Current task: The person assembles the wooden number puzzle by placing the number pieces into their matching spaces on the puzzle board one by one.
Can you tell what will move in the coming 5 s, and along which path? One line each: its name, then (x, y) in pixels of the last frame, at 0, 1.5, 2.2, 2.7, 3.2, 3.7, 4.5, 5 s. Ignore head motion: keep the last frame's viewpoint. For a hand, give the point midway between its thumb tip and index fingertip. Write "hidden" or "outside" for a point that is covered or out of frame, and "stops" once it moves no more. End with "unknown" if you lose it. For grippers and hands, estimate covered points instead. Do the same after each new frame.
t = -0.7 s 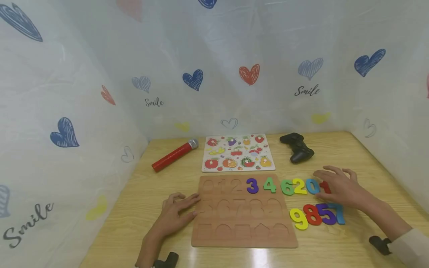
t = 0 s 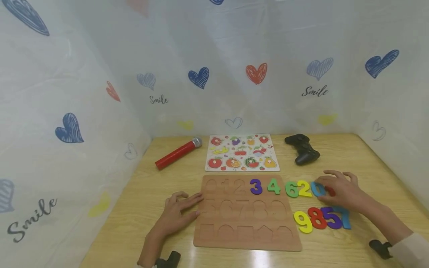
blue number 0 piece: (318, 189) (298, 184) (279, 185) (269, 186) (259, 186) (252, 183) (236, 182) (227, 183)
right hand: (317, 193) (296, 188) (278, 188) (267, 189) (257, 189) (248, 186) (233, 185) (223, 186)

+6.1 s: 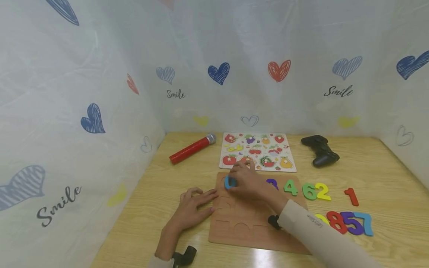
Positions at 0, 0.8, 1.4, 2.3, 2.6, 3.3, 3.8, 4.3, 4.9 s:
right hand: (225, 186) (221, 185) (227, 185) (252, 190) (261, 191) (278, 194) (291, 197) (305, 197) (320, 198)

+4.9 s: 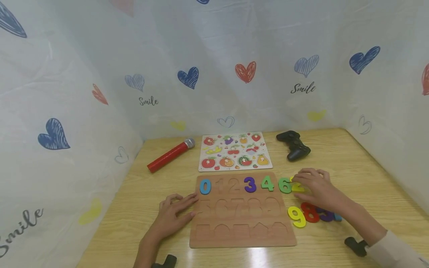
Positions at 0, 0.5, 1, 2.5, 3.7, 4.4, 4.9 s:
red number 1 piece: (322, 186) (322, 186) (322, 186) (321, 185) (305, 183) (294, 184) (288, 185)
right hand: (293, 191) (303, 191) (313, 191) (320, 189) (306, 188) (294, 189) (289, 189)

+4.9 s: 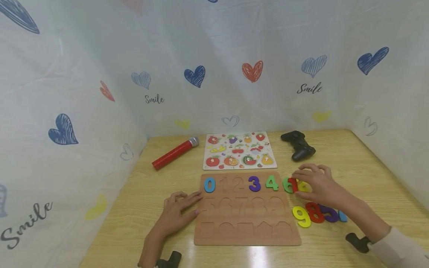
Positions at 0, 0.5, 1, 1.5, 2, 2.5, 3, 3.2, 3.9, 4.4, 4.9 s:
red number 1 piece: (294, 185) (287, 184) (281, 184) (275, 184) (269, 185) (264, 186) (256, 185) (253, 185) (245, 184) (238, 184) (232, 184)
right hand: (294, 189) (286, 188) (281, 188) (273, 188) (267, 189) (262, 189) (254, 188) (251, 189) (243, 188) (236, 188) (231, 187)

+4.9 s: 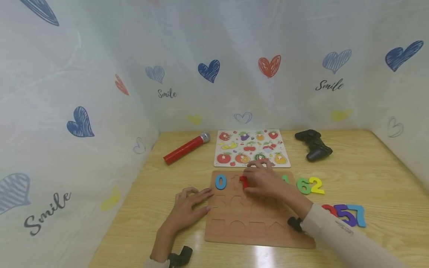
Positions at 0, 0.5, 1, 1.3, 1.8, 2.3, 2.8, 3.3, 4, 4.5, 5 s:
red number 1 piece: (244, 182) (239, 182) stops
right hand: (242, 185) (237, 185) (234, 185) (233, 186) (241, 185) (255, 189) (267, 191) (277, 192) (291, 193) (301, 194) (309, 192)

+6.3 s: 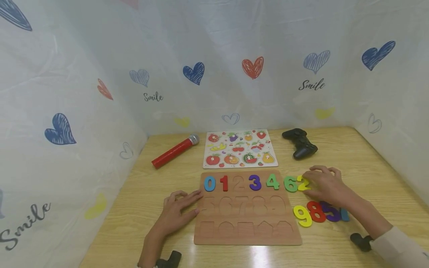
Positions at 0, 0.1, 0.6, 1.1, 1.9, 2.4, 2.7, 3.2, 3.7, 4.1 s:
yellow number 2 piece: (303, 183) (303, 183) (302, 182) (292, 183) (276, 184) (268, 183) (262, 183) (255, 182) (250, 183) (245, 183)
right hand: (303, 187) (304, 187) (302, 187) (293, 187) (277, 188) (267, 188) (263, 187) (256, 187) (250, 187) (245, 187)

